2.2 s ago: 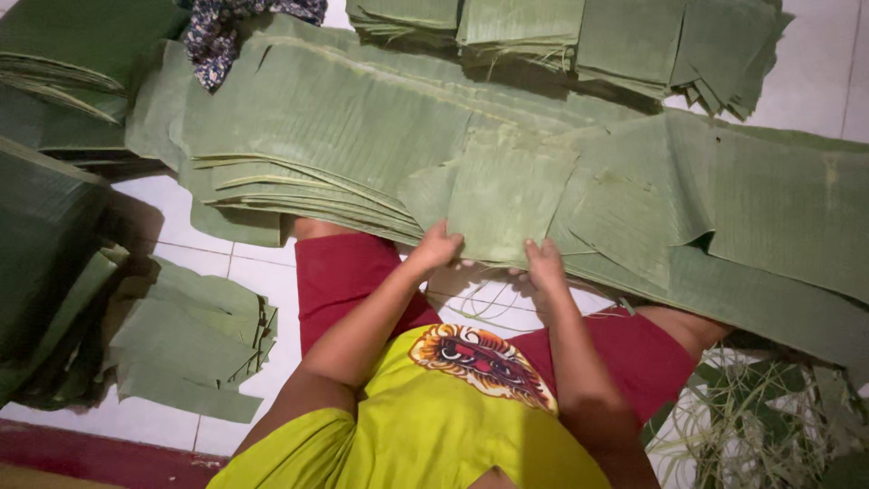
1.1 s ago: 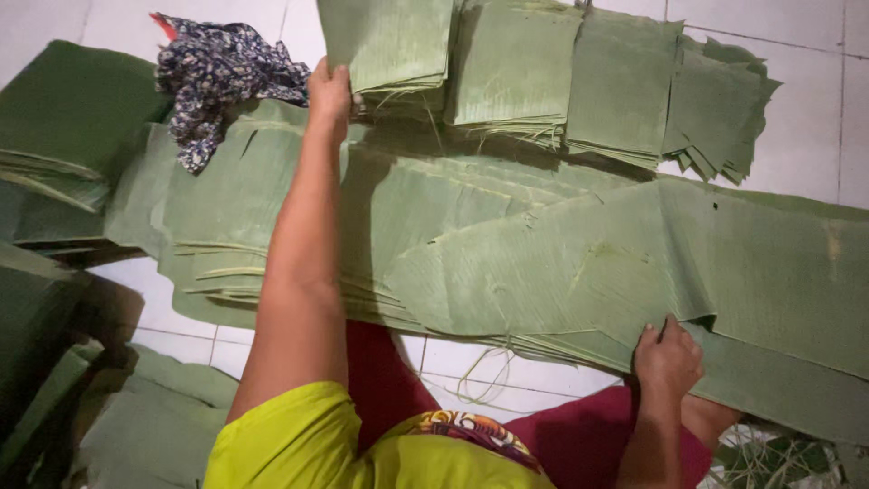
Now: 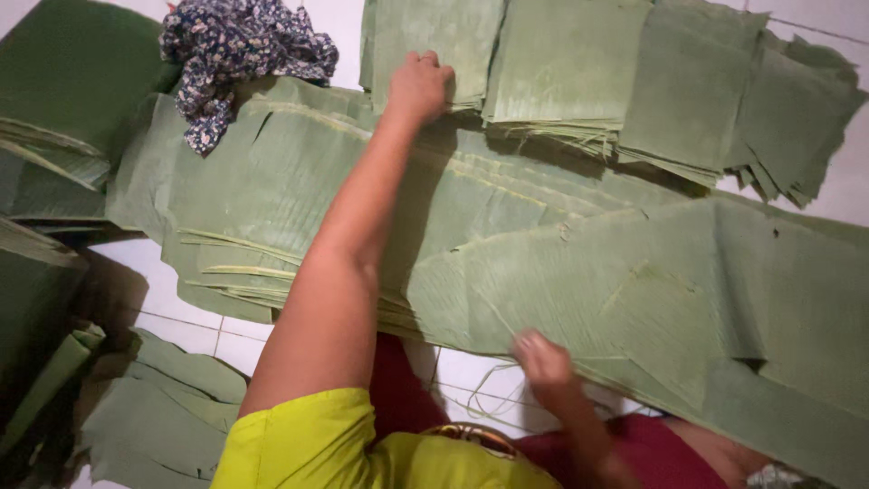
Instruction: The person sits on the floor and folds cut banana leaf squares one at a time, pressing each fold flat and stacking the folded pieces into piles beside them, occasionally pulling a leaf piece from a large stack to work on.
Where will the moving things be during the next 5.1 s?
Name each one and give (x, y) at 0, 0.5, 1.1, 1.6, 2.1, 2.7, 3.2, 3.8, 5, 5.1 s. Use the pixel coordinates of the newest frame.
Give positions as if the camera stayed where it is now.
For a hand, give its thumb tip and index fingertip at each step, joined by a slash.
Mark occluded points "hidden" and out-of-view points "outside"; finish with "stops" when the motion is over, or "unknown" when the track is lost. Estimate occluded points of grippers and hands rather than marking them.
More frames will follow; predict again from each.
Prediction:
tapered banana leaf section: (584, 283) (584, 283) (570, 270) (594, 270) (596, 270) (621, 262) (625, 264) (691, 299) (570, 279) (581, 284)
left hand: (441, 87)/(446, 75) (494, 288)/(509, 260) (496, 298)/(498, 259) (512, 279)/(516, 249) (501, 288)/(512, 251) (507, 284)/(518, 263) (517, 275)/(527, 254) (518, 274)/(528, 242) (488, 269)/(462, 232) (509, 274)/(487, 262)
right hand: (525, 352)/(525, 350) outside (653, 306)/(711, 294) (504, 291)/(531, 267) (585, 329)/(593, 319) (577, 291)/(572, 289) (588, 299)/(579, 298) (629, 354)/(640, 333) (582, 314)/(592, 302) (594, 323)/(601, 312)

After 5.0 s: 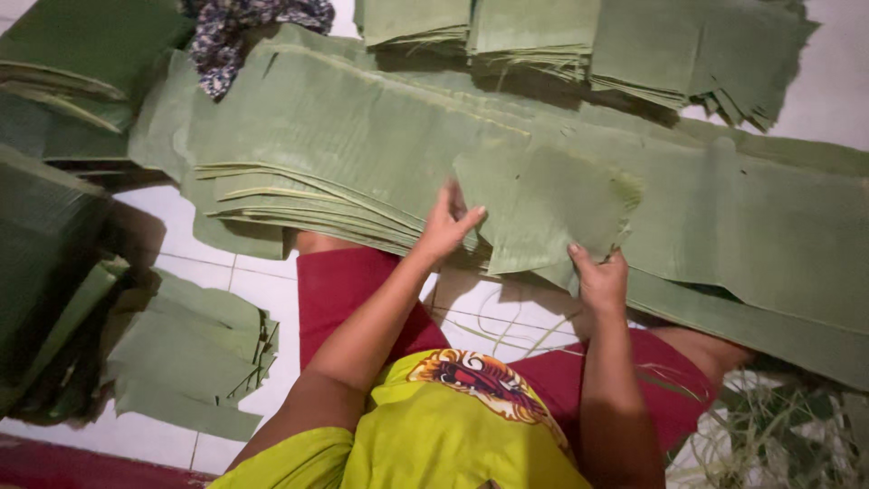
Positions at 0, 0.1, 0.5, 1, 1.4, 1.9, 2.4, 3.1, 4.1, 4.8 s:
tapered banana leaf section: (557, 211) (568, 216) (573, 248) (710, 179) (783, 47) (739, 58) stops
long banana leaf with tan mark: (774, 231) (774, 231) (774, 231) (774, 231) (774, 231) (774, 231) (774, 231) (695, 254) (777, 306) (672, 233)
small banana leaf scrap: hidden hidden (487, 219) (437, 199) (429, 217) hidden hidden hidden hidden hidden
torn banana leaf piece: hidden hidden hidden hidden hidden hidden hidden hidden (494, 211) (426, 176)
left hand: (481, 211)/(456, 184) (502, 220)/(481, 214) (469, 219)/(478, 204) (427, 221)/(438, 211) (423, 241)/(428, 230) (490, 294)/(497, 285) (549, 245)/(545, 237) (515, 247)/(519, 233) (521, 239)/(528, 207) (509, 234)/(524, 218)
right hand: (571, 247)/(580, 238) (582, 254)/(589, 245) (597, 279)/(608, 285) (767, 208)/(780, 207) (798, 85)/(826, 67) (518, 309)/(501, 275) unknown

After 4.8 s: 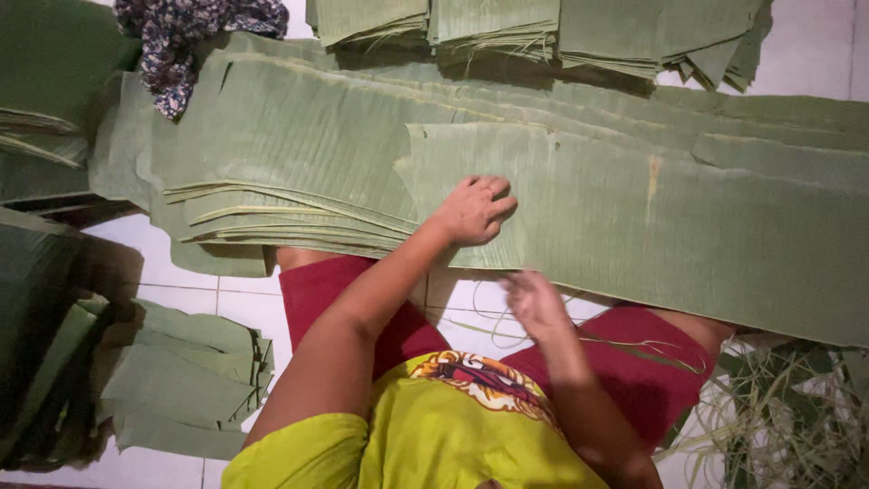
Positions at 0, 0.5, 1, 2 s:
long banana leaf with tan mark: (652, 217) (654, 198) (700, 208) (634, 178)
right hand: (527, 271)/(522, 275) (590, 253)/(585, 262) (579, 263)/(569, 267) (497, 266)/(489, 274)

